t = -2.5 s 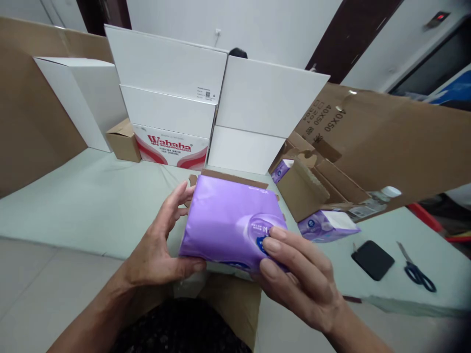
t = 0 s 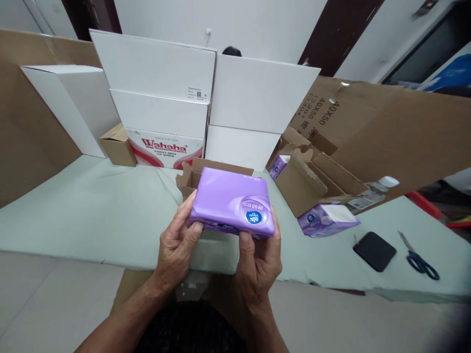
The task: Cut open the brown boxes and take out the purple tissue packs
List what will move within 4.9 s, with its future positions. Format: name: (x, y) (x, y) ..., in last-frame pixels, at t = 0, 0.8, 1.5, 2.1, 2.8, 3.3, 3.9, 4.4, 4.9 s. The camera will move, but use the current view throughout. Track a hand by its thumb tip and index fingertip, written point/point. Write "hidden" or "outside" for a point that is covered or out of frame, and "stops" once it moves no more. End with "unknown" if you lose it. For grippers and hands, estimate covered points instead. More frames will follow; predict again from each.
purple tissue pack: (233, 202) (232, 204) (199, 216) (153, 206) (158, 214) (189, 227) (214, 239) (219, 240) (218, 242)
brown cardboard box: (199, 176) (199, 176) (199, 176) (219, 195) (216, 196) (275, 225) (425, 296) (411, 287) (405, 286)
left hand: (199, 223)/(196, 197) (199, 226)/(195, 199) (175, 220)/(177, 202) (132, 215)/(130, 196) (138, 219)/(135, 206) (166, 228)/(168, 209) (201, 240)/(200, 223) (205, 239)/(203, 224) (207, 240)/(203, 223)
right hand: (243, 234)/(268, 207) (242, 234)/(264, 208) (228, 255)/(238, 230) (241, 216)/(250, 195) (236, 216)/(231, 212) unknown

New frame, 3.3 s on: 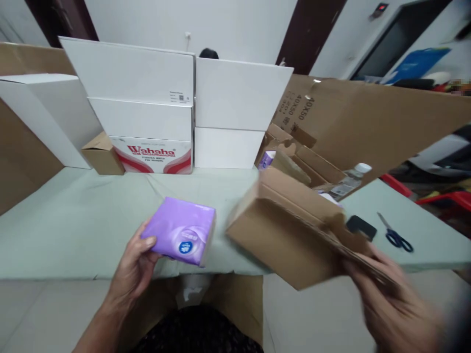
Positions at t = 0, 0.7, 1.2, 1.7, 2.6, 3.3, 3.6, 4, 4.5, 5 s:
purple tissue pack: (180, 230) (217, 241) (222, 240) (223, 241) (233, 242) (231, 232) (227, 228) (231, 229) (256, 243) (328, 241)
brown cardboard box: (265, 218) (390, 264) (380, 258) (376, 258) hidden (314, 197) (316, 197) (310, 191) (308, 188) (308, 188)
left hand: (156, 235)/(158, 215) (194, 241)/(192, 225) (197, 241)/(195, 225) (199, 241)/(195, 225) (207, 241)/(203, 226) (207, 233)/(202, 221) (205, 231)/(200, 220) (208, 232)/(202, 221) (228, 245)/(227, 226) (230, 255)/(225, 237)

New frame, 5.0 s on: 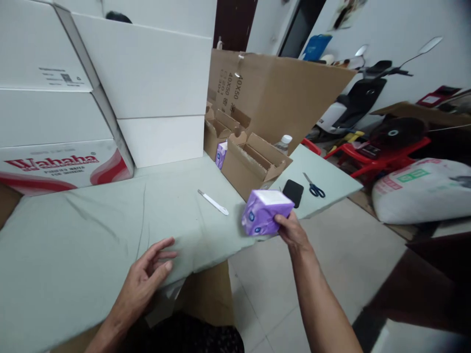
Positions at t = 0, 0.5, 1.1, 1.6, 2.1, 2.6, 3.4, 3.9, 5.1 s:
purple tissue pack: (266, 213) (273, 199) (270, 196) (262, 196) stops
taped brown cardboard box: (7, 203) (7, 203) (7, 203) (7, 203) (7, 203) outside (135, 228) (150, 221) (146, 222)
left hand: (177, 263)/(174, 241) (171, 259)/(171, 249) (167, 261)/(170, 251) (160, 265)/(167, 254) outside outside (113, 264)/(89, 230) (122, 256)/(116, 234) (123, 256)/(109, 234)
right hand: (271, 215)/(267, 202) (276, 208)/(283, 192) (259, 210)/(277, 196) (222, 210)/(224, 202) (216, 208)/(216, 204) (216, 209)/(216, 204) (218, 209)/(218, 203) (185, 231)/(185, 225) (160, 205)/(160, 206)

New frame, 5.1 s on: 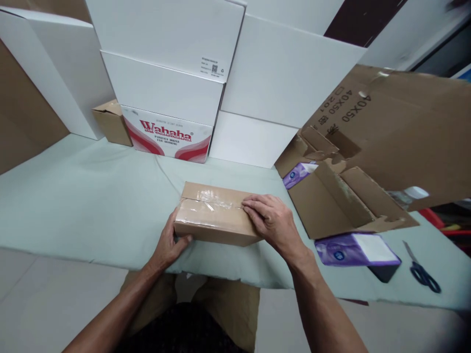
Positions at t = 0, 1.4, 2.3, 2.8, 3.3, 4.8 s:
white utility knife: (273, 224) (273, 224) (273, 224) (273, 224) (273, 224) (229, 207)
left hand: (190, 233)/(181, 207) (193, 211)/(194, 193) (191, 213)/(194, 198) (191, 213)/(194, 199) (191, 214)/(194, 199) (192, 213)/(192, 191)
right hand: (245, 206)/(240, 207) (252, 202)/(249, 207) (289, 215)/(283, 219) (290, 235)/(285, 237) (295, 273)/(279, 263) (239, 210)/(237, 213)

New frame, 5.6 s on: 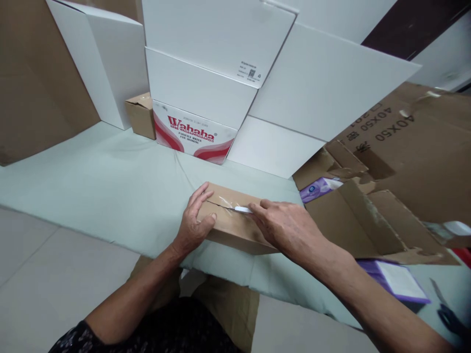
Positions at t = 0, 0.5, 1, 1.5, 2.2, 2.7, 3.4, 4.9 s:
taped brown cardboard box: (235, 220) (237, 220) (240, 220) (243, 222) (242, 223) stops
white utility knife: (241, 209) (244, 210) (259, 216) (299, 228) (301, 247) (333, 274) stops
left hand: (212, 214)/(214, 193) (210, 214)/(213, 193) (209, 214)/(214, 194) (209, 214)/(213, 194) (210, 213)/(206, 189) (211, 212)/(202, 188) (208, 221)/(202, 200) (196, 225)/(199, 224)
right hand: (255, 214)/(257, 217) (259, 216)/(259, 221) (279, 220)/(272, 224) (304, 229)/(304, 235) (300, 252)/(297, 251) (328, 261)/(318, 255) (282, 246)/(288, 231) (251, 218)/(256, 196)

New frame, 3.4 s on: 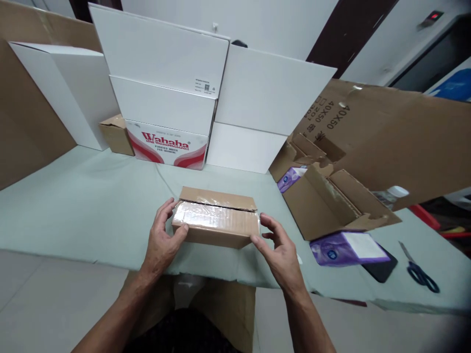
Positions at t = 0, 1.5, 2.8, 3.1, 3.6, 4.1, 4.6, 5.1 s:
left hand: (185, 221)/(178, 204) (174, 226)/(176, 226) (190, 208)/(192, 189) (167, 198)/(163, 184) (162, 198)/(164, 189) (164, 200)/(165, 193) (164, 199)/(167, 193) (154, 202)/(157, 196)
right hand: (254, 232)/(259, 218) (227, 213)/(230, 192) (270, 213)/(261, 204) (249, 217)/(241, 216) (245, 221)/(237, 217) (219, 199)/(212, 202) (169, 193)/(172, 198) (222, 194)/(231, 204)

